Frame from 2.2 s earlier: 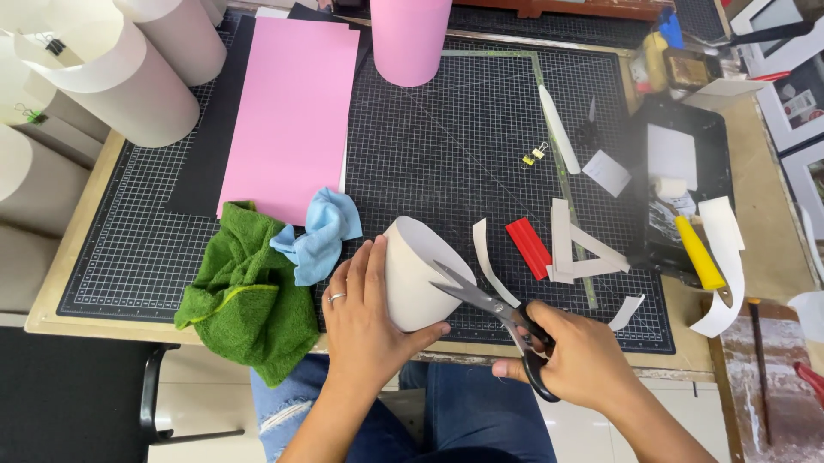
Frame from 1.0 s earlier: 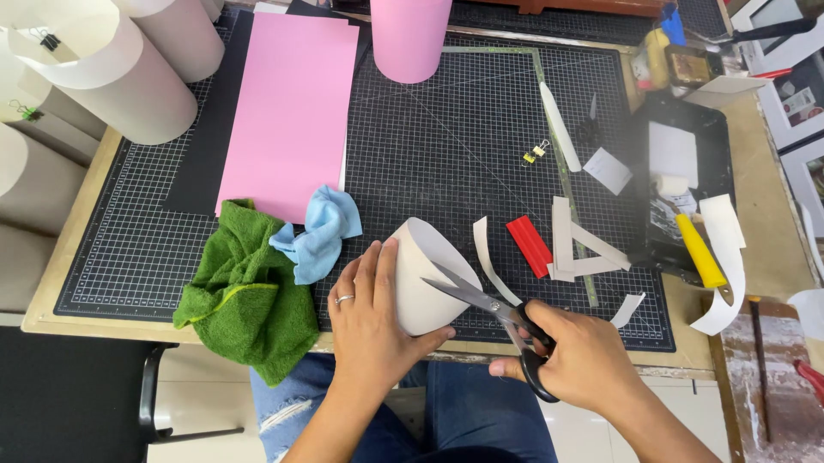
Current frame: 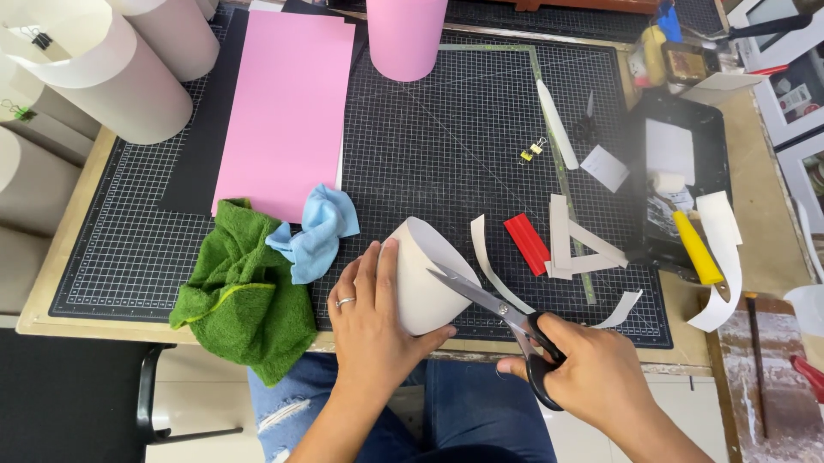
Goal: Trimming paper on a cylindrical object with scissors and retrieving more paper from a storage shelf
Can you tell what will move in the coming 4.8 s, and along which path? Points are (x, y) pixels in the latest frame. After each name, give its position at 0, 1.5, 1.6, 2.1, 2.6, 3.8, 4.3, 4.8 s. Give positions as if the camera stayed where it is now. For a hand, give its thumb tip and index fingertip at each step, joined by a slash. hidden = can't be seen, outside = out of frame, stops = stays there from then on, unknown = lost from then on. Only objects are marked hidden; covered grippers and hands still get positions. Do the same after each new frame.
beige cardboard cylinder: (430, 274) (413, 269) (408, 269) (403, 263) (405, 260) (412, 263) stops
black-handled scissors: (511, 315) (527, 285) (514, 269) (462, 252) (475, 296) (488, 305) (484, 304) (489, 296)
left hand: (448, 334)/(388, 244) (434, 335)/(364, 230) (429, 335)/(366, 225) (428, 325)/(363, 212) (430, 318)/(366, 217) (441, 317)/(369, 226) stops
right hand: (502, 367)/(551, 350) (496, 322)/(514, 303) (476, 307)/(493, 290) (430, 295)/(446, 283) (464, 360)/(505, 329) (477, 357)/(528, 343) (467, 359)/(523, 341) (473, 358)/(516, 331)

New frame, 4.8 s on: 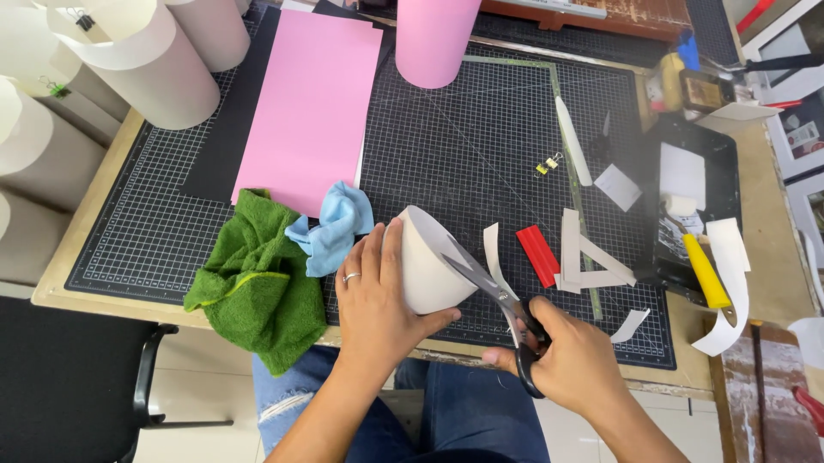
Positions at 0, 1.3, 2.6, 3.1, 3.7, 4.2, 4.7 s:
beige cardboard cylinder: (433, 261) (413, 259) (407, 249) (409, 249) (411, 248) (417, 251) (418, 251)
black-handled scissors: (503, 298) (486, 272) (480, 290) (483, 296) (490, 293) (486, 298) (488, 301)
left hand: (456, 317)/(393, 223) (438, 314)/(381, 202) (421, 309)/(374, 199) (424, 310)/(371, 202) (430, 308)/(368, 205) (436, 311)/(379, 208) (436, 310)/(377, 210)
right hand: (484, 357)/(528, 334) (454, 297)/(469, 279) (465, 342)/(503, 310) (466, 347)/(516, 327) (475, 348)/(515, 317) (469, 350)/(517, 325) (472, 352)/(524, 335)

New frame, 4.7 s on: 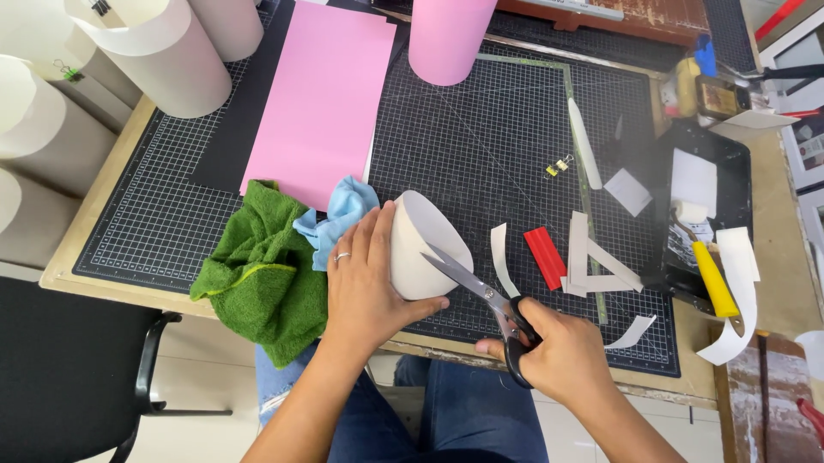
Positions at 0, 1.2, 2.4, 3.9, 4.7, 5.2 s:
beige cardboard cylinder: (426, 247) (427, 248) (433, 251) (410, 255) stops
black-handled scissors: (494, 300) (491, 297) (481, 233) (488, 285) (500, 285) (489, 287)
left hand: (442, 307)/(387, 205) (447, 304)/(385, 208) (456, 310)/(400, 193) (424, 301)/(385, 186) stops
right hand: (476, 351)/(529, 336) (474, 344)/(522, 327) (447, 277)/(464, 268) (483, 338)/(513, 306) stops

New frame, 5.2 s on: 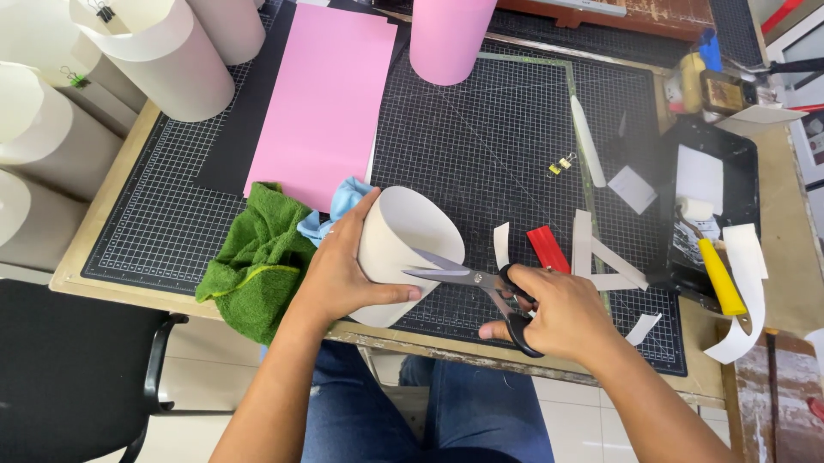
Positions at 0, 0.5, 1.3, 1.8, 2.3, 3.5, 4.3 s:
black-handled scissors: (487, 282) (484, 283) (482, 286) (483, 285) (481, 286) (512, 250) (470, 225)
right hand: (483, 336)/(509, 299) (481, 333)/(508, 299) (478, 341)/(509, 306) (477, 336)/(520, 312) (474, 336)/(517, 315) (472, 292)/(491, 271) (448, 270)/(458, 251)

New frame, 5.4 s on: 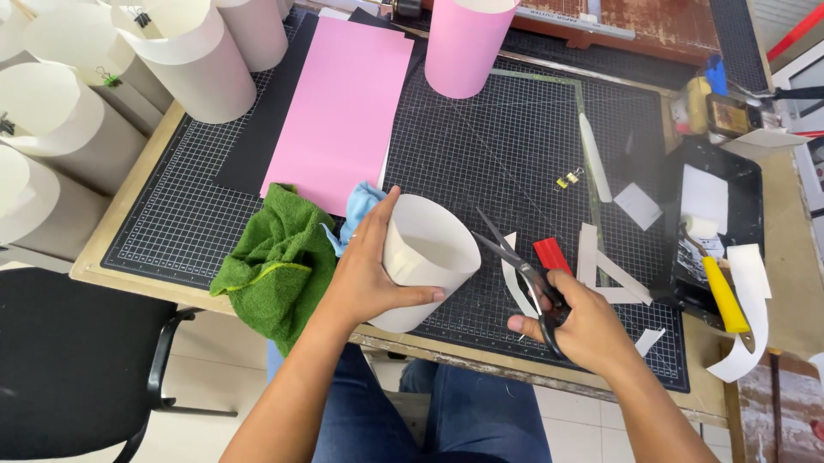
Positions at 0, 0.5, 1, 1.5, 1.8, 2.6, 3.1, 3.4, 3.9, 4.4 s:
beige cardboard cylinder: (426, 258) (422, 264) (423, 248) (474, 274) (536, 278) (460, 230) (434, 232) (451, 253) (440, 262) (445, 263)
black-handled scissors: (527, 273) (599, 269) (631, 275) stops
long white paper strip: (520, 300) (520, 300) (520, 300) (520, 300) (520, 300) (601, 340) (621, 330) (608, 319) stops
left hand: (444, 299)/(396, 182) (429, 326)/(384, 199) (437, 279)/(369, 188) (454, 339)/(422, 246) (496, 344)/(483, 261) (402, 221)/(415, 222) (370, 231)/(382, 229) (394, 245)/(412, 243) (449, 261)/(444, 255) (427, 250)/(421, 250)
right hand: (511, 324)/(539, 305) (585, 314)/(620, 289) (476, 283)/(509, 233) (537, 272)/(516, 234) (545, 276)/(539, 247) (512, 316)/(506, 280) (536, 266)/(539, 244) (477, 254)/(501, 225) (489, 234)/(486, 244) (538, 239)/(529, 234)

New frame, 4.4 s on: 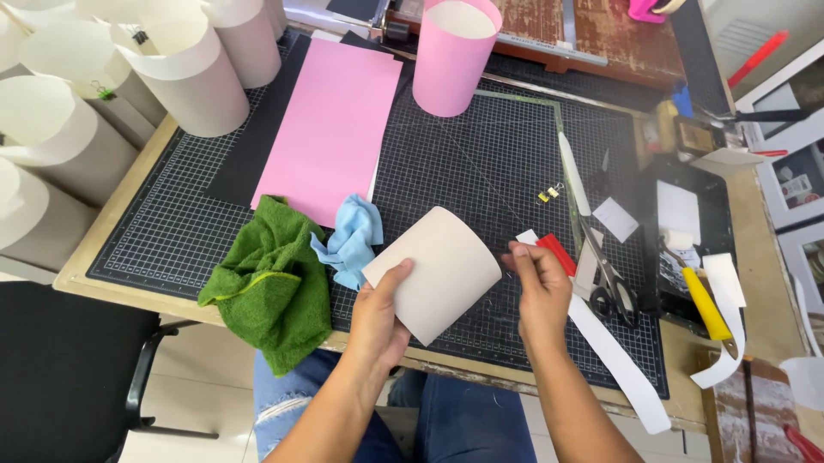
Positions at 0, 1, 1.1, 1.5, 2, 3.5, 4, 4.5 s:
beige cardboard cylinder: (433, 274) (407, 230) (404, 234) (402, 241) (404, 248) (443, 258) (448, 266) (457, 258)
left hand: (414, 259)/(409, 260) (437, 293)/(443, 288) (434, 292)/(440, 287) (432, 291)/(434, 279) (436, 292)/(435, 280) (300, 189)/(280, 170) (471, 277)/(455, 242) (462, 307)/(479, 292)
right hand: (520, 250)/(512, 245) (469, 257)/(473, 240) (476, 255)/(471, 248) (469, 260)/(463, 259) (471, 268)/(461, 269) unknown

